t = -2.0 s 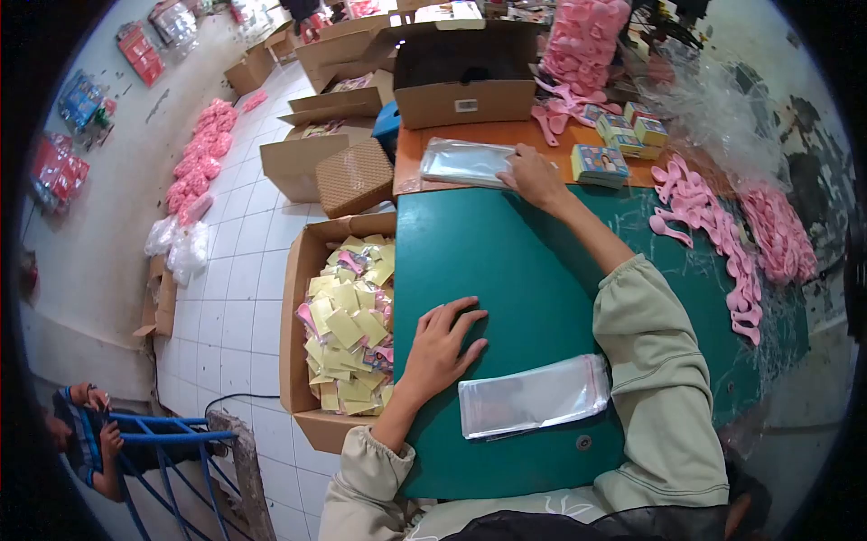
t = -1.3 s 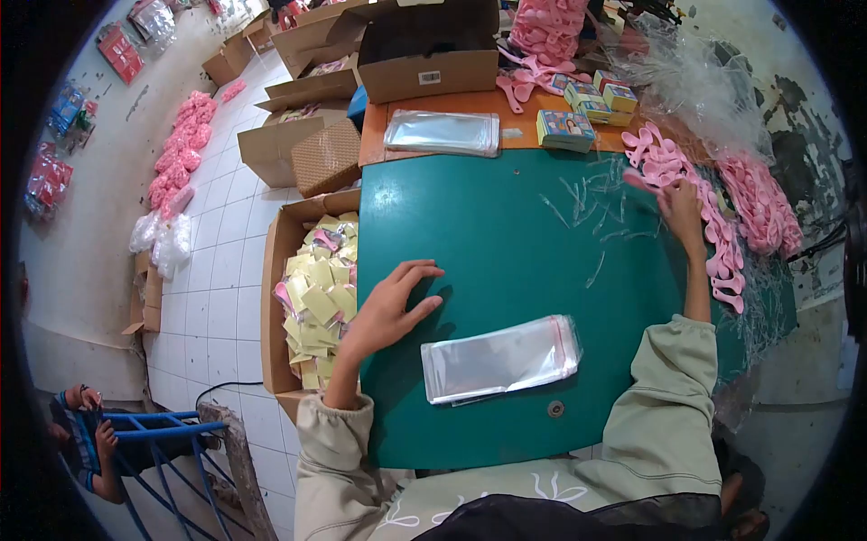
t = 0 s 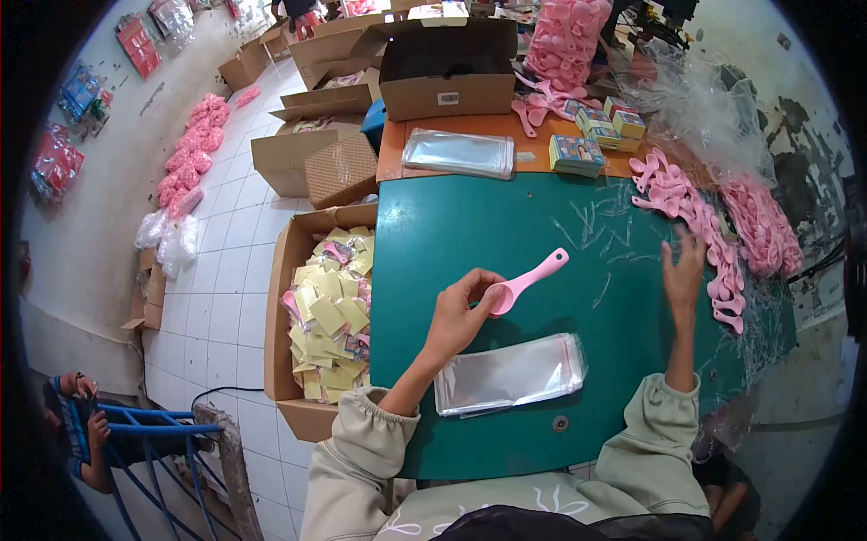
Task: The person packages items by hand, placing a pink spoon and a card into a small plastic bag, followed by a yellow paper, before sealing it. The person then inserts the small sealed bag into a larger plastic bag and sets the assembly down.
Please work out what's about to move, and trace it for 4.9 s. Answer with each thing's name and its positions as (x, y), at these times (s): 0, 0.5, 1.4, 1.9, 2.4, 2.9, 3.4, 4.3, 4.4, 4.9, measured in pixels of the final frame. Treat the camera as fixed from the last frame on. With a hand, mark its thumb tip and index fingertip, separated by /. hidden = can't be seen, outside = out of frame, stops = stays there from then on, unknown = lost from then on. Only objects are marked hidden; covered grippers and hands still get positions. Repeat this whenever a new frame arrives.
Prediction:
pink plastic spoon: (526, 280) (531, 289) (591, 281) (580, 314) (580, 294) (563, 308) (567, 307) (547, 298) (543, 284) (485, 255)
small clear plastic bag: hidden hidden (524, 371) (519, 361) (513, 316) (519, 328) (522, 327) (535, 300) (532, 288) (507, 237)
left hand: (500, 284)/(502, 283) (505, 293)/(505, 288) (530, 355)/(524, 337) (532, 337)/(524, 329) (516, 317)/(510, 305) (521, 326)/(523, 306) (522, 327)/(528, 309) (523, 305)/(528, 312) (525, 286)/(535, 298) (503, 209)/(519, 222)
right hand: (668, 243)/(684, 225) (670, 254)/(673, 246) (627, 252)/(614, 253) (600, 268)/(591, 271) (610, 263)/(605, 261) (593, 279)/(602, 269) (599, 281)/(615, 277) (585, 272)/(592, 269) (586, 270)/(581, 262) (594, 149)/(602, 154)

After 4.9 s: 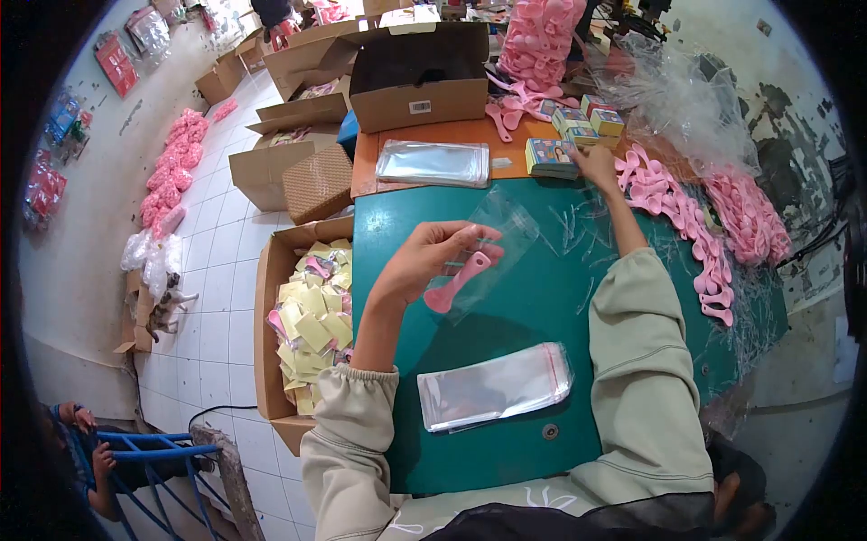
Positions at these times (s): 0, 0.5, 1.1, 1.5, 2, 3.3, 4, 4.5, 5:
pink plastic spoon: (457, 283) (451, 293) (457, 302) (459, 305) (473, 319) (468, 319) (474, 324) (480, 310) (480, 312)
small clear plastic bag: (482, 254) (479, 266) (480, 286) (476, 291) (493, 306) (484, 304) (488, 313) (495, 294) (493, 300)
picture card with yellow back: (553, 154) (561, 187) (533, 246) (531, 260) (515, 295) (492, 292) (493, 303) (499, 289) (497, 291)
picture card with yellow back: hidden (546, 220) (565, 263) stops
left hand: (477, 226)/(495, 236) (477, 239)/(491, 248) (488, 252)/(497, 261) (490, 256)/(496, 271) (511, 283)/(511, 280) (505, 273)/(497, 281) (511, 288)/(492, 276) (480, 290)/(475, 282) (485, 294)/(476, 279)
right hand: (572, 150)/(580, 154) (581, 183)/(580, 182) (564, 237)/(566, 229) (559, 249)/(564, 238) (546, 268)/(545, 268) (529, 273)/(536, 272) (515, 302)/(517, 302) (532, 281)/(531, 283) (531, 291)/(526, 286)

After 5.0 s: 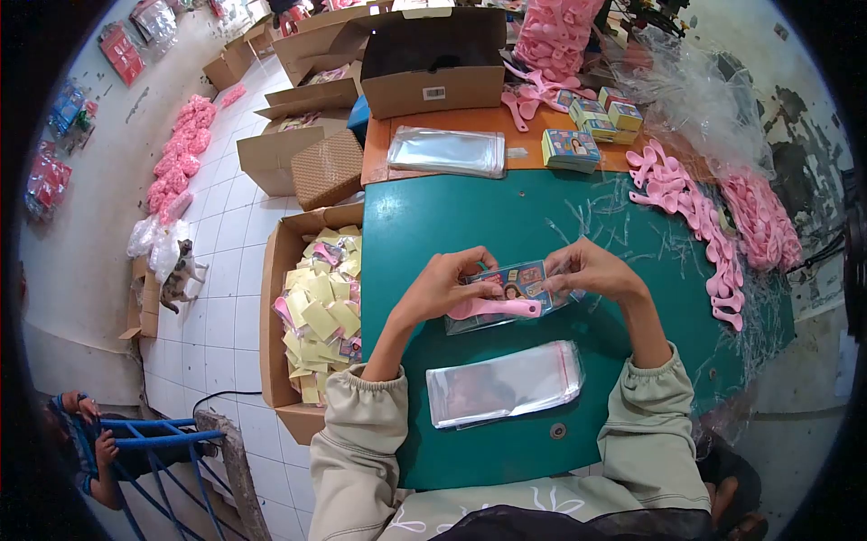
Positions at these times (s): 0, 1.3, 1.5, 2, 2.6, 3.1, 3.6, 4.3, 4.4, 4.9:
pink plastic spoon: (493, 308) hidden hidden hidden (516, 276) (521, 275) (515, 281) (508, 285) (508, 285) (414, 276)
small clear plastic bag: (507, 296) (500, 269) (499, 265) (500, 263) (503, 265) (505, 260) (495, 255) (488, 257) (488, 257) (397, 243)
picture card with yellow back: (511, 287) (497, 240) (499, 241) (499, 243) (498, 243) (503, 244) (493, 250) (486, 252) (487, 252) (394, 237)
left hand: (498, 290)/(490, 274) (483, 298)/(475, 261) (483, 298)/(475, 262) (481, 293)/(469, 261) (491, 293)/(498, 284) (486, 291)/(491, 279) (491, 292)/(482, 292) (479, 281)/(467, 275) (479, 283)/(470, 277) (379, 274)/(375, 245)
right hand: (547, 289)/(541, 282) (516, 272)/(508, 250) (508, 305)/(504, 286) (493, 319)/(495, 309) (636, 243)/(635, 226) (531, 290)/(532, 279) (526, 279)/(524, 281) (518, 276)/(523, 271) (518, 276)/(520, 267) (597, 235)/(591, 222)

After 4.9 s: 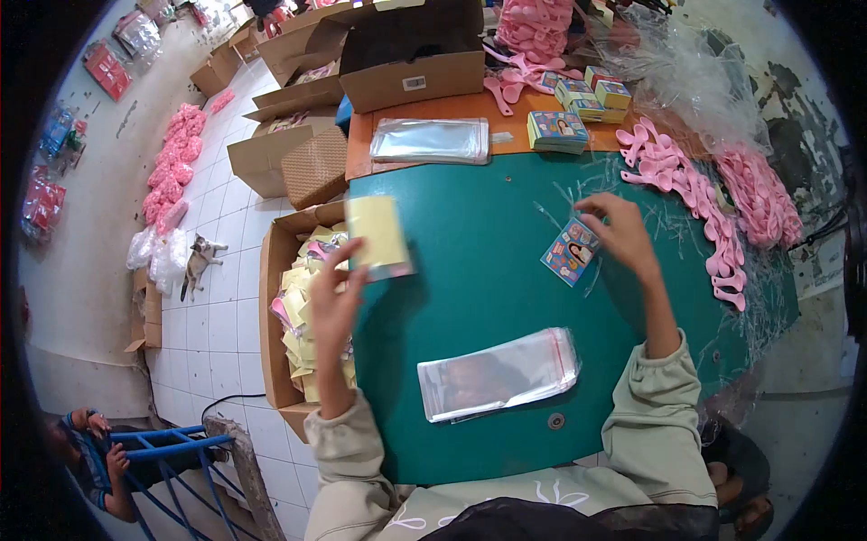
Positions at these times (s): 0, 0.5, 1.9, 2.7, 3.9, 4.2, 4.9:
pink plastic spoon: hidden hidden (682, 182) (557, 298) (479, 310) (442, 344) (448, 345)
small clear plastic bag: hidden (519, 373) (513, 345) (497, 325) (472, 306) (446, 329) (469, 300)
left hand: (363, 269)/(357, 240) (527, 350)/(522, 331) (523, 324)/(521, 319) (513, 316)/(511, 301) (445, 283)/(483, 293) (407, 294)/(447, 316) (452, 270)/(470, 293)
right hand: (587, 217)/(580, 204) (637, 184)/(635, 174) (694, 153)/(683, 160) (572, 301)/(564, 290) (720, 246)/(709, 257) (717, 163)/(706, 144) (579, 250)/(588, 218)

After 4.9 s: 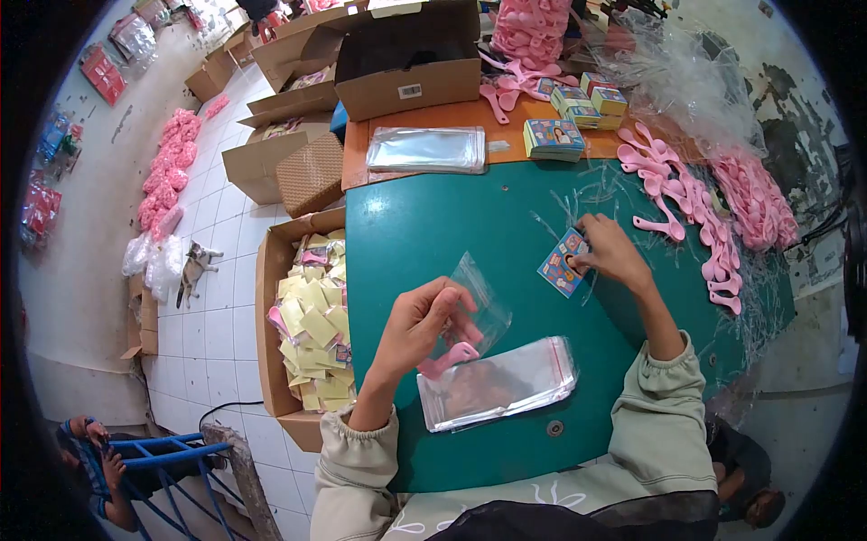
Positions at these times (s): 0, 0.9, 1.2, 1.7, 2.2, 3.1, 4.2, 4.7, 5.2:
picture card with yellow back: (565, 262) (540, 296) (546, 286) (521, 337) (503, 308) (480, 255) stops
pink plastic spoon: (448, 358) (467, 350) (468, 349) (482, 361) (507, 321) (499, 289) (495, 292) (496, 286) (505, 288)
small clear plastic bag: (469, 314) (481, 312) (488, 309) (510, 339) (521, 306) (488, 275) (482, 275) (484, 273) (484, 260)
left hand: (451, 284)/(469, 306) (479, 293)/(492, 302) (482, 293)/(494, 300) (501, 319)/(503, 312) (475, 325)/(471, 281) (472, 315)/(458, 275) (475, 309)/(454, 270) (474, 306)/(484, 293) (474, 308)/(471, 301)
right hand: (576, 259)/(585, 227) (568, 269)/(562, 256) (583, 254)/(578, 242) (542, 315)/(554, 295) (539, 297)/(545, 286) (510, 319)/(503, 297) (523, 344)/(524, 331) (540, 303)/(531, 271) (515, 296)/(520, 288)

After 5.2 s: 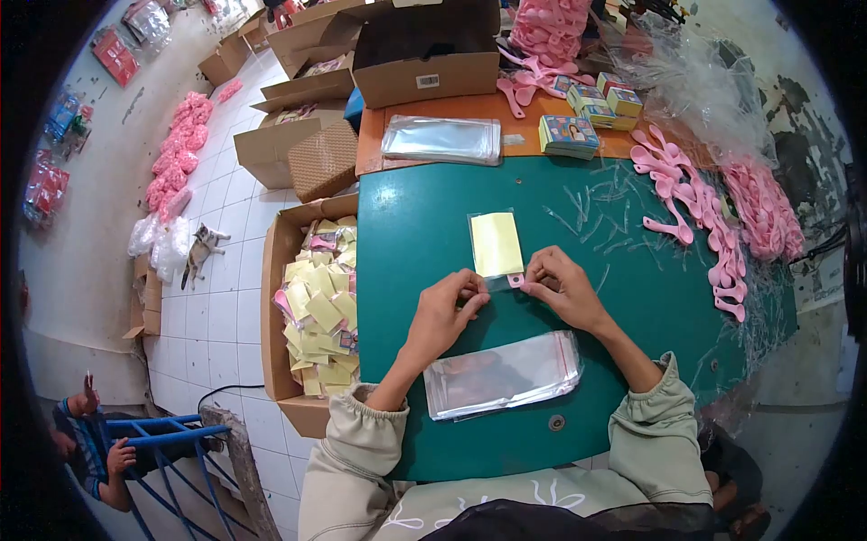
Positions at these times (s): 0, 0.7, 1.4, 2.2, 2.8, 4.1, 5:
pink plastic spoon: (669, 230) (669, 230) (658, 225) (555, 263) (565, 278) (547, 291) (582, 334)
left hand: (484, 298)/(480, 290) (483, 289)/(475, 280) (291, 331)/(270, 305) (526, 277)/(528, 269) (539, 293)/(552, 300) (519, 305)/(527, 310) (528, 341)/(524, 331)
right hand: (525, 287)/(530, 280) (523, 274)/(527, 269) (662, 224)/(663, 218) (666, 204)/(654, 198) (558, 302)/(538, 273) (624, 248)/(613, 222) (586, 298)/(584, 289)

